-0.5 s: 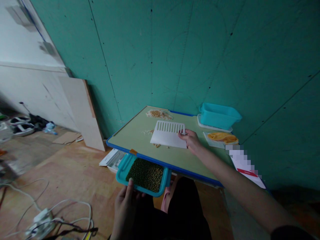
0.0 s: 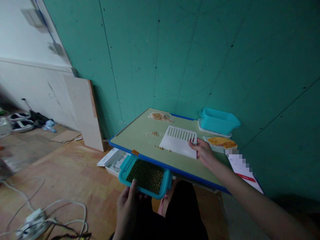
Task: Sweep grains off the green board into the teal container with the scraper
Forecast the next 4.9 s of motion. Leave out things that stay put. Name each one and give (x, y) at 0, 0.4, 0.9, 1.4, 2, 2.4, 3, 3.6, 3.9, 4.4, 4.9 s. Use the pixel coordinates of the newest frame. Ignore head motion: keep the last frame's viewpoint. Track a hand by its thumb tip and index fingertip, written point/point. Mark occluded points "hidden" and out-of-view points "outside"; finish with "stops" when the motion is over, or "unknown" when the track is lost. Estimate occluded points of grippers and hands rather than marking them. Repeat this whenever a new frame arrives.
white slotted plastic scraper: (178, 142) (183, 147) (187, 160) (182, 147) (176, 145) (170, 149) (162, 127) (160, 128) (159, 129) (156, 132) (155, 136)
teal container holding beans: (146, 177) (148, 182) (153, 183) (146, 179) (142, 177) stops
left hand: (137, 182)/(139, 187) (136, 182)/(137, 194) (142, 179)/(141, 193) (134, 178)/(133, 191) (131, 174)/(129, 187) (130, 173)/(129, 187) (129, 176)/(130, 188) (131, 179)/(132, 188) stops
right hand: (188, 143)/(189, 141) (191, 150)/(192, 149) (197, 167)/(196, 161) (190, 152)/(191, 150) (184, 153)/(184, 150) (180, 155)/(180, 155) (169, 128)/(171, 128) (168, 130)/(169, 129) (166, 131)/(168, 130) (164, 134)/(165, 133) (164, 138)/(165, 135)

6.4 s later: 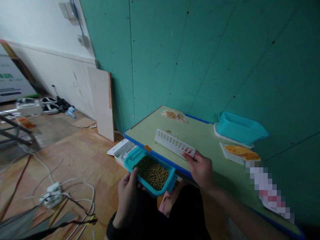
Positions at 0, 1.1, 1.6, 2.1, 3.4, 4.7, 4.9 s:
white slotted plastic scraper: (174, 145) (177, 127) (174, 129) (173, 129) (177, 141) (176, 158) (168, 147)
right hand: (184, 154)/(181, 153) (184, 131)/(185, 131) (181, 132)/(182, 133) (179, 132)/(181, 132) (186, 145)/(186, 144) (188, 167)/(184, 164) (180, 157)/(177, 154)

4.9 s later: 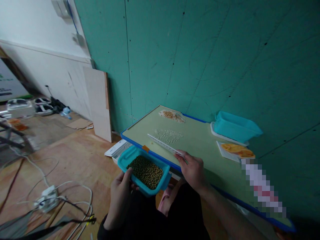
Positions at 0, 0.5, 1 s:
white slotted plastic scraper: (166, 147) (156, 152) (159, 150)
right hand: (177, 156)/(175, 153) (170, 163)/(165, 158) (171, 157)/(168, 155)

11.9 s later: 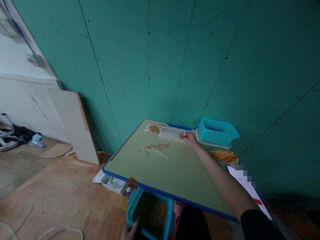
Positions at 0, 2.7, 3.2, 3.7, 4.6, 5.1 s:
white slotted plastic scraper: (172, 134) (145, 146) (143, 150) (142, 151) (143, 154) (153, 158)
teal container holding beans: (150, 213) (133, 220) (135, 217) (139, 214) (138, 213) (140, 211)
left hand: (139, 218)/(137, 231) (114, 217)/outside (115, 215)/(119, 230) (124, 218)/(128, 223) (122, 223)/(127, 222) (126, 219)/(130, 224)
right hand: (178, 136)/(179, 136) (154, 150)/(153, 149) (151, 151)/(151, 151) (151, 153)/(150, 151) (151, 156)/(150, 153) (162, 162)/(160, 158)

